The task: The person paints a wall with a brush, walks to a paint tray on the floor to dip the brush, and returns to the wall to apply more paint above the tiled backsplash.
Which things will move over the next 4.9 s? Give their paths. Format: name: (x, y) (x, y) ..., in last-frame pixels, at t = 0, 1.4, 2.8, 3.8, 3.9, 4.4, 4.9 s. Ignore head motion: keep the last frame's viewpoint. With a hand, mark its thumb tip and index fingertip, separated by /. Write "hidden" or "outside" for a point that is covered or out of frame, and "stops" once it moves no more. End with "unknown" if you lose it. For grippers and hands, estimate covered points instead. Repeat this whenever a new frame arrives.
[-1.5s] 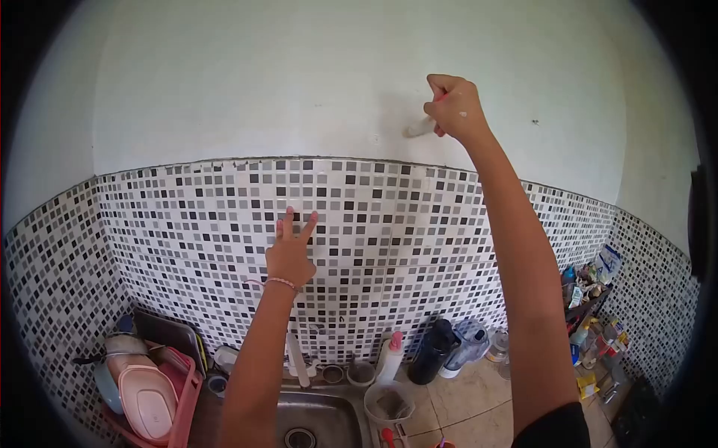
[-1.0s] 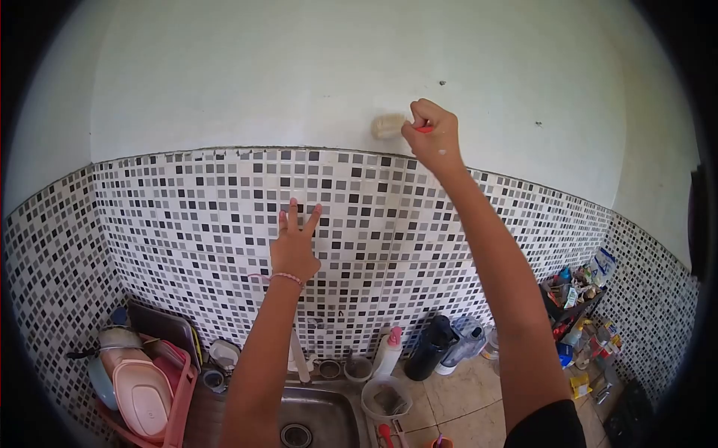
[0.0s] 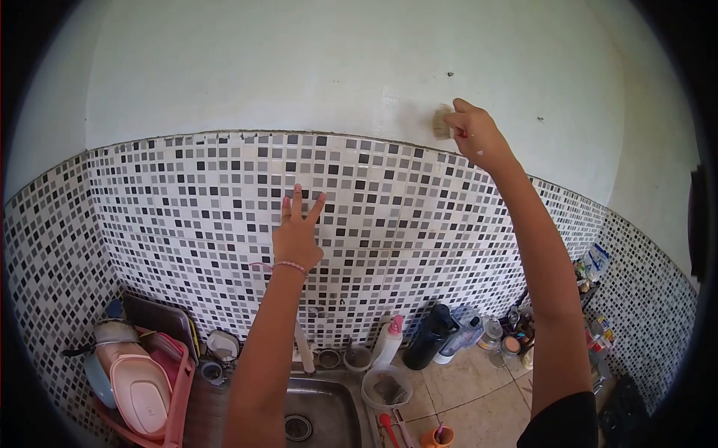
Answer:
left hand: (301, 245)/(322, 195) outside unknown

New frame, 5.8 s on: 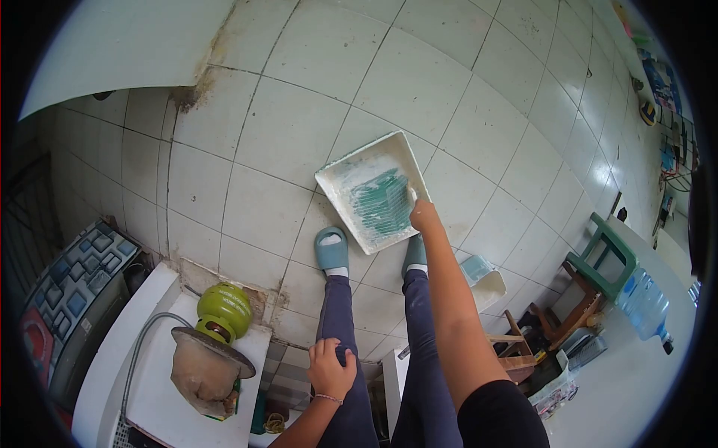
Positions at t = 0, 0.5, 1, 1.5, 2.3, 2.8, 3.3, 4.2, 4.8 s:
paintbrush with red and white handle: (413, 198) (367, 217) (421, 218) (369, 234) (402, 232) (376, 241) (401, 200) (410, 185) (345, 216)
right hand: (418, 210)/(416, 208) (374, 233)/(371, 227) (430, 238)/(429, 222) (374, 250)/(373, 244) (403, 249)/(404, 240) (385, 253)/(382, 243) (400, 220)/(401, 214) (410, 200)/(411, 196) (352, 229)/(354, 226)

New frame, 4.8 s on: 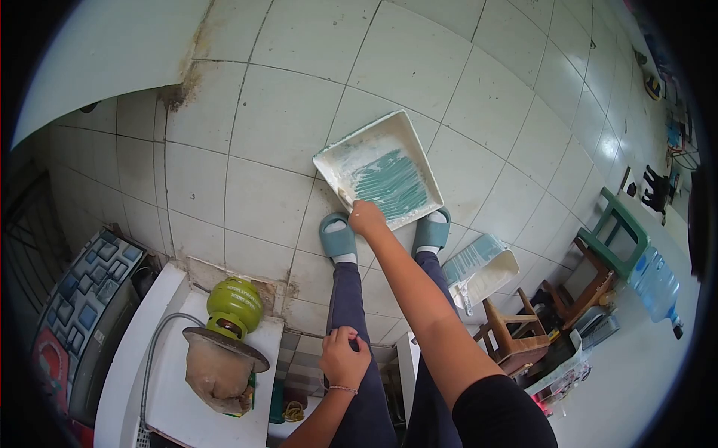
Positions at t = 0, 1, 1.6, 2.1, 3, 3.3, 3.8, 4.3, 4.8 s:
paintbrush with red and white handle: (348, 202) (382, 218) (396, 208) (380, 224) (402, 219) (372, 199) (423, 191) (575, 283) outside
left hand: (357, 340)/(353, 335) (360, 340)/(359, 336) (363, 341)/(360, 337) (364, 341)/(360, 337) (366, 337)/(362, 335) (367, 335)/(363, 332) (380, 337)/(375, 335) (341, 447)/outside outside
right hand: (355, 215)/(358, 212) (380, 240)/(382, 234) (398, 222)/(400, 219) (367, 237)/(367, 234) (407, 232)/(403, 229) (371, 211)/(367, 205) (432, 208)/(423, 199) (577, 309)/(568, 294) outside

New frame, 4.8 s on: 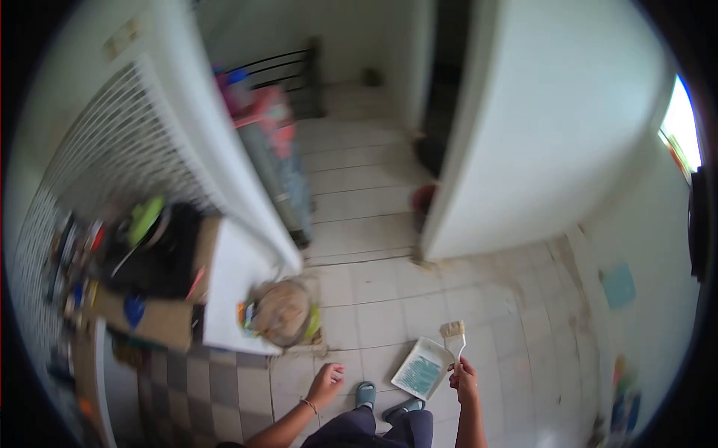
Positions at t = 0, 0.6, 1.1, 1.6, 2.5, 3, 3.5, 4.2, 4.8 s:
paintbrush with red and white handle: (454, 343) (224, 363) (140, 359) (78, 368) hidden hidden hidden hidden hidden
left hand: (343, 381)/(342, 369) (202, 416)/(196, 412) (168, 427)/(166, 426) (136, 441)/(136, 440) unknown
right hand: (460, 363)/(455, 356) (246, 376)/(238, 368) (145, 351)/(144, 354) (82, 369)/(84, 369) unknown

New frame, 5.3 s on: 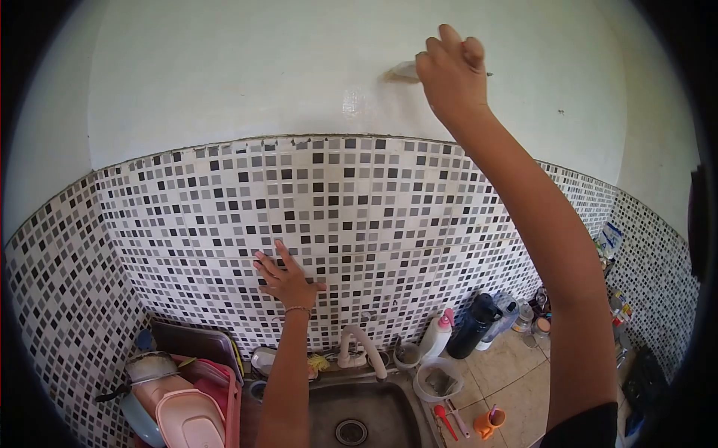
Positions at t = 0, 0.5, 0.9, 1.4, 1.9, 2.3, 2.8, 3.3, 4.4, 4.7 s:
paintbrush with red and white handle: (411, 73) (425, 118) (452, 82) (384, 105) (342, 114) (339, 74) (316, 111) (300, 93) (277, 73) (248, 65)
right hand: (441, 75)/(435, 79) (448, 111)/(445, 114) (477, 91)/(475, 96) (415, 98)/(413, 104) (369, 99)/(367, 105) (368, 68)/(363, 75) (341, 93)/(338, 94) (327, 76)/(326, 78) (305, 64)/(308, 62) (278, 79)/(297, 71)

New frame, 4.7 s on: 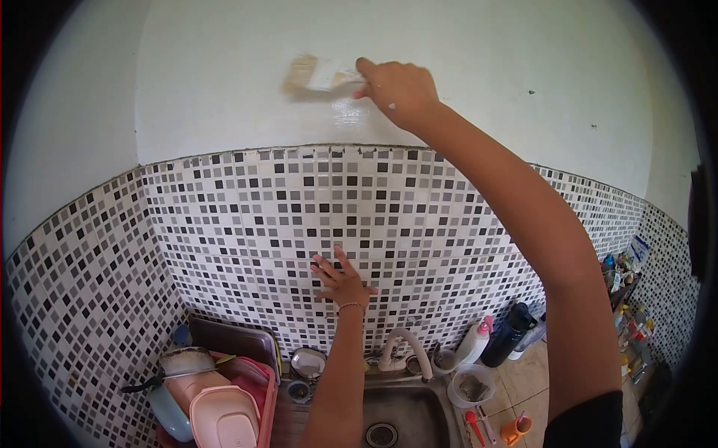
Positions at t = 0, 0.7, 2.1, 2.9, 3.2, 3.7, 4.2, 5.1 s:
paintbrush with red and white handle: (325, 75) (354, 112) (324, 117) (341, 115) (354, 60) (301, 121) (297, 124) (350, 64)
right hand: (356, 91)/(371, 84) (373, 111)/(391, 112) (341, 94)/(343, 92) (359, 93)/(361, 95) (378, 48)/(381, 51) (320, 105)/(325, 102) (299, 103)/(309, 94) (389, 69)/(361, 61)

